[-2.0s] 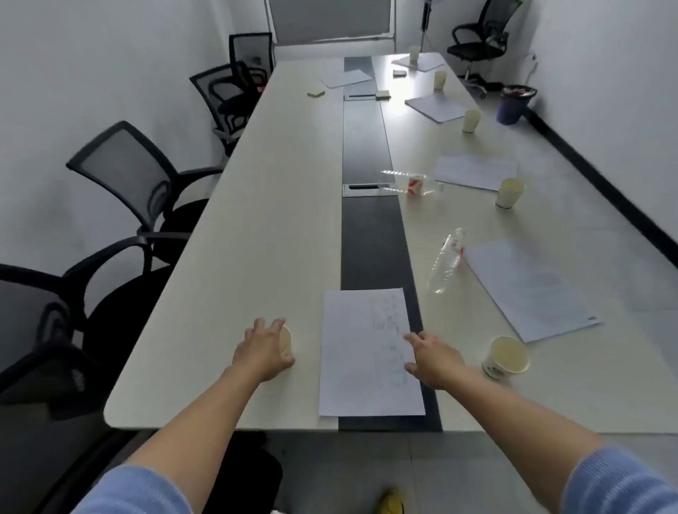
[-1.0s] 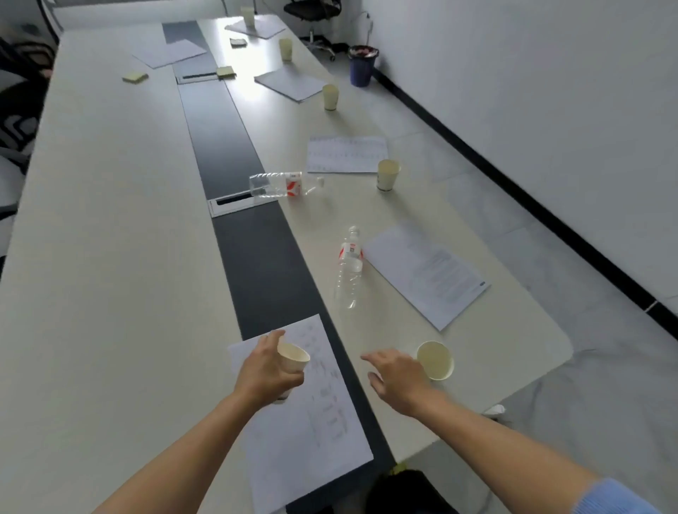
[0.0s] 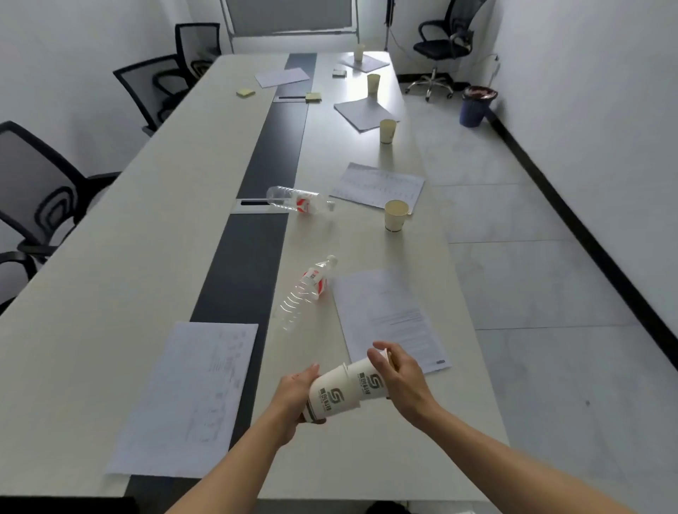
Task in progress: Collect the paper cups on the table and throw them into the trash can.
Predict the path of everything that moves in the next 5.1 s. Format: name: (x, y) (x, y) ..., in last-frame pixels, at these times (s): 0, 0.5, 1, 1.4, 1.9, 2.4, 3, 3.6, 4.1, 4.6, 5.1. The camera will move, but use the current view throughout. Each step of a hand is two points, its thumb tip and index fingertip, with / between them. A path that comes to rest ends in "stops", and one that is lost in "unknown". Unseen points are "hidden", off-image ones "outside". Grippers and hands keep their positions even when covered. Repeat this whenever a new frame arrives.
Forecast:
paper cup: (332, 395) (408, 394) (520, 314) (484, 264) (411, 242) (403, 171) (388, 130) (368, 116) (383, 71) (369, 73) (359, 65)
paper cup: (370, 377) (431, 388) (421, 310) (415, 268) (410, 231) hidden hidden hidden hidden hidden hidden
paper cup: (395, 215) (395, 215) (395, 215) (395, 215) (395, 215) (407, 154) (384, 126) hidden hidden hidden hidden
paper cup: (388, 131) (388, 131) (388, 131) (388, 131) (388, 131) (388, 131) (388, 131) (378, 95) (385, 70) (371, 71) hidden
paper cup: (373, 84) (373, 84) (373, 84) (373, 84) (373, 84) (373, 84) (373, 84) (373, 84) (373, 84) (373, 84) (364, 52)
left hand: (317, 366)/(327, 388) (380, 360)/(395, 379) (494, 304)/(512, 315) (498, 274)/(481, 276) (429, 250)/(409, 251) (418, 177)/(400, 175) (399, 131)/(381, 132) (359, 108)/(365, 121) (370, 69)/(380, 78) (361, 70)/(372, 74) (351, 63)/(361, 67)
right hand: (371, 352)/(370, 346) (430, 369)/(408, 351) (534, 278)/(502, 284) (472, 229)/(466, 255) (413, 216)/(402, 212) (409, 143)/(419, 154) (402, 124)/(391, 115) (379, 83)/(388, 94) (391, 55)/(389, 72) (383, 74)/(374, 71) (367, 47)/(371, 54)

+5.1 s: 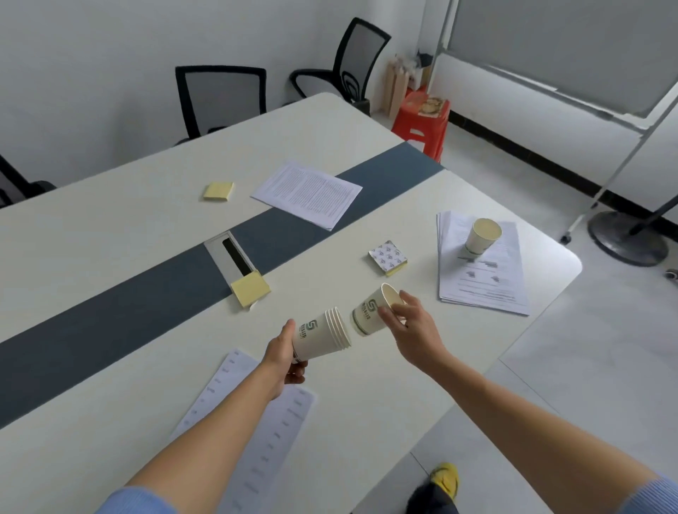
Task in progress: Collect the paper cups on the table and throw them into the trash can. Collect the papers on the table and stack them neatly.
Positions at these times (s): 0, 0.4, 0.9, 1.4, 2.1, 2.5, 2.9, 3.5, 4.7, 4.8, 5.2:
paper cup: (317, 336) (391, 301) (445, 271) (453, 233) (620, 196) outside outside outside outside stops
paper cup: (376, 309) (433, 282) (475, 259) hidden hidden hidden hidden hidden hidden hidden hidden
paper cup: (482, 236) (482, 236) (482, 236) (489, 229) outside outside outside outside outside stops
left hand: (293, 322)/(310, 348) (378, 283)/(398, 307) (439, 253)/(454, 272) (447, 214)/(461, 232) (628, 170)/(637, 192) outside outside outside outside outside outside
right hand: (380, 309)/(382, 330) (443, 275)/(428, 297) (506, 247)/(505, 225) (501, 232)/(494, 235) outside outside outside outside outside outside outside

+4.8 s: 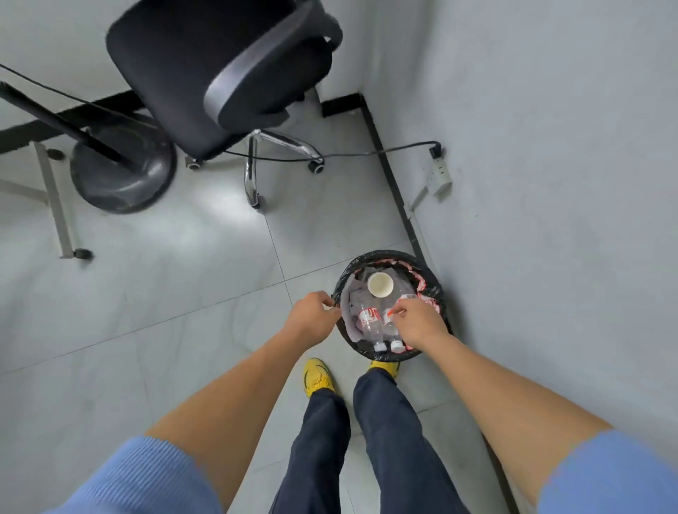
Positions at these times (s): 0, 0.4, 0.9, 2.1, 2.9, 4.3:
left hand: (335, 308)/(332, 305) (184, 331)/(191, 311) unknown
right hand: (396, 315)/(389, 316) (313, 300)/(307, 289) unknown

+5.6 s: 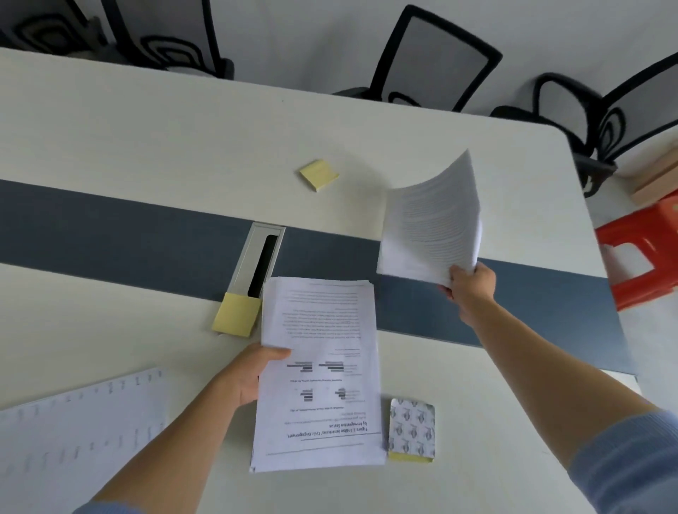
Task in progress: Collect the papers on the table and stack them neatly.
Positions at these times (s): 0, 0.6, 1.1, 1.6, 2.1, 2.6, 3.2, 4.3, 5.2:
printed papers with charts: (319, 373) (237, 482) hidden hidden hidden hidden hidden hidden hidden
printed text papers: (434, 228) (311, 494) outside outside outside outside hidden hidden hidden
papers with word columns: (74, 440) (74, 440) (74, 440) (74, 440) (106, 453) (75, 404) outside outside outside
left hand: (291, 358)/(298, 349) (239, 474)/(271, 473) outside outside outside outside outside outside outside
right hand: (457, 273)/(454, 269) outside outside outside (55, 466)/(79, 383) (63, 388)/(78, 374) outside outside outside

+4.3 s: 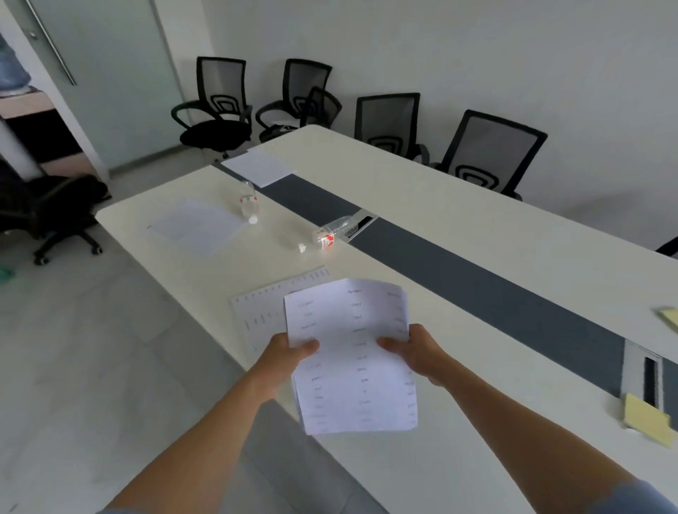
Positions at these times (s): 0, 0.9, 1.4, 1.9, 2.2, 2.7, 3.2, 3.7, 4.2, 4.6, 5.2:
papers with word columns: (353, 356) (198, 287) (180, 277) (146, 286) hidden hidden hidden hidden hidden hidden hidden
papers with word columns: (265, 307) (302, 321) (272, 244) (237, 284) (215, 312) (169, 271) (150, 258) (150, 261) (112, 245) hidden hidden
printed papers with logo: (197, 226) (197, 226) (197, 226) (197, 226) (197, 226) (197, 226) (203, 230) (199, 217) (124, 212) (131, 198) (176, 126)
left hand: (320, 346)/(323, 340) (179, 307)/(183, 302) (168, 298)/(173, 297) (161, 263)/(181, 277) (174, 288)/(182, 291) (120, 236)/(133, 233) (109, 214)/(119, 216) (104, 222)/(112, 224) (94, 178)/(111, 196) (114, 181)/(123, 181) (160, 128)/(172, 127)
right hand: (377, 339)/(383, 350) (311, 310)/(342, 298) (287, 214)/(284, 214) (212, 299)/(218, 299) (165, 322)/(171, 326) (191, 243)/(209, 248) (194, 218)/(217, 201) (201, 199)/(210, 200) (130, 197)/(141, 206) (136, 188)/(147, 200) (168, 117)/(180, 114)

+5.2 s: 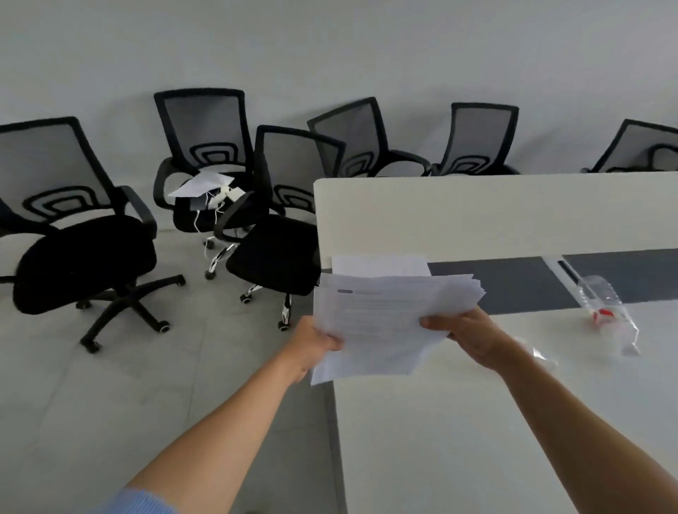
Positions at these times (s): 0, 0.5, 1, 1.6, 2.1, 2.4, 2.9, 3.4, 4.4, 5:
printed papers with logo: (383, 323) (357, 326) (354, 284) (336, 240) (342, 219) (327, 208) (353, 178) hidden hidden hidden
paper with handwritten sketches: (379, 265) (379, 265) (379, 265) (391, 292) (428, 213) (392, 204) (343, 234) (399, 170) (378, 198) (354, 206)
left hand: (342, 351)/(342, 329) (341, 330)/(347, 323) (338, 287)/(346, 280) (319, 239)/(323, 237) (329, 220)/(334, 220) (331, 206)/(333, 212) (338, 209)/(340, 214) (373, 148)/(383, 150) (365, 170)/(368, 172) (320, 179)/(331, 183)
right hand: (423, 327)/(418, 302) (397, 344)/(414, 324) (391, 288)/(391, 293) (406, 296)/(434, 295) (468, 219)/(462, 209) (438, 189)/(437, 188) (382, 216)/(384, 218) (397, 164)/(401, 176) (389, 188)/(387, 191) (360, 198)/(361, 202)

